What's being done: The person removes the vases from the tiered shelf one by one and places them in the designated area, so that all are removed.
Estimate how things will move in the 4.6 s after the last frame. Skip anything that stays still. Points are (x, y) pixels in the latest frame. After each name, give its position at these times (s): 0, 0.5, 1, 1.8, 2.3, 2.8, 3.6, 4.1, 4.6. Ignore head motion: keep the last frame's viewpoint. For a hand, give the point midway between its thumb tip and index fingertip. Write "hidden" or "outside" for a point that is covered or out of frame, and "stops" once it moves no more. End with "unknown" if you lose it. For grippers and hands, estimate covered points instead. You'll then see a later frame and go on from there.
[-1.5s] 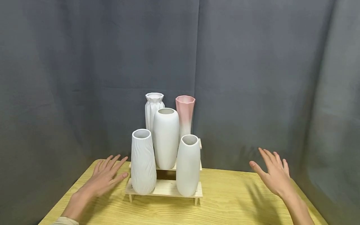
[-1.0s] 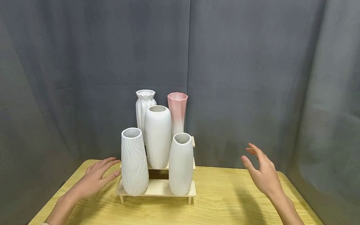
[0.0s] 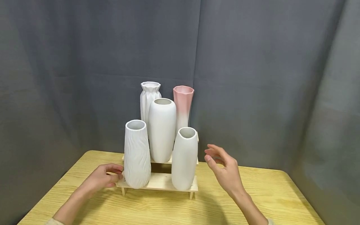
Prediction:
small smooth white vase: (184, 159) (184, 159) (184, 159) (185, 160) (186, 160) (189, 157) (204, 147) (211, 144) (223, 141)
right hand: (205, 149) (191, 153) (188, 158) (187, 158) (188, 158) (192, 155) (206, 148) (213, 145) (222, 142)

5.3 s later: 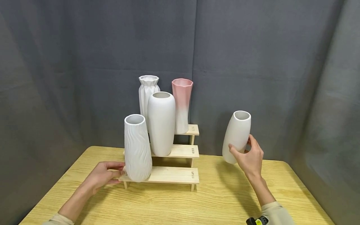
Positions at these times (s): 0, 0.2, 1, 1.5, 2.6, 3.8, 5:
small smooth white vase: (237, 137) (244, 138) (270, 146) stops
right hand: (235, 138) (242, 139) (267, 145) (270, 146) (249, 130) (160, 159) (142, 156)

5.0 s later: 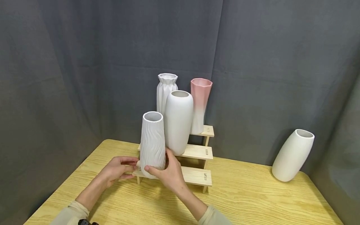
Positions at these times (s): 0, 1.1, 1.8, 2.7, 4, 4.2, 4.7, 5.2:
white vase with wavy texture: (153, 145) (152, 146) (154, 146) (158, 140) (178, 130) (181, 132) (196, 136) (209, 133)
right hand: (156, 154) (155, 156) (156, 155) (160, 150) (180, 144) (182, 146) (194, 149) (205, 147)

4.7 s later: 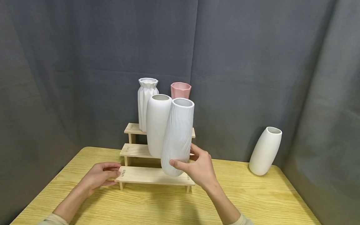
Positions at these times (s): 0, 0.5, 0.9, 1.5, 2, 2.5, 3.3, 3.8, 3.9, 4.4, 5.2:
white vase with wavy texture: (178, 137) (190, 134) (197, 132) (210, 131) (220, 132) (229, 136) (236, 146) (240, 146) stops
right hand: (176, 150) (187, 147) (194, 144) (204, 142) (213, 141) (223, 144) (232, 153) (235, 153) (235, 153) (236, 153) (246, 143)

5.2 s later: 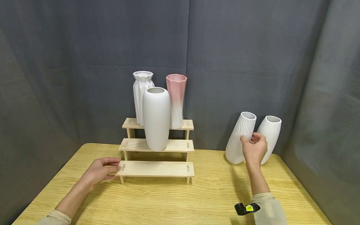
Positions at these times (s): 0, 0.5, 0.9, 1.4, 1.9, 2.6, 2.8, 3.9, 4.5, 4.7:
right hand: (245, 134) (237, 128) (217, 129) (199, 135) (184, 140) (163, 134) (161, 133) (157, 133) stops

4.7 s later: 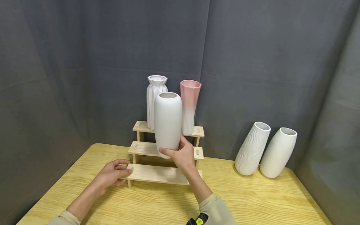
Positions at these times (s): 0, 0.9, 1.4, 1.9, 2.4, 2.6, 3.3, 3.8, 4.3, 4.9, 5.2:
large smooth white vase: (168, 125) (172, 124) (185, 128) (194, 127) (205, 125) (209, 123) (225, 123) (230, 129) (227, 139) (221, 145) (223, 145)
right hand: (167, 138) (171, 140) (182, 143) (189, 142) (198, 139) (201, 138) (217, 138) (222, 142) (220, 149) (217, 155) (219, 155)

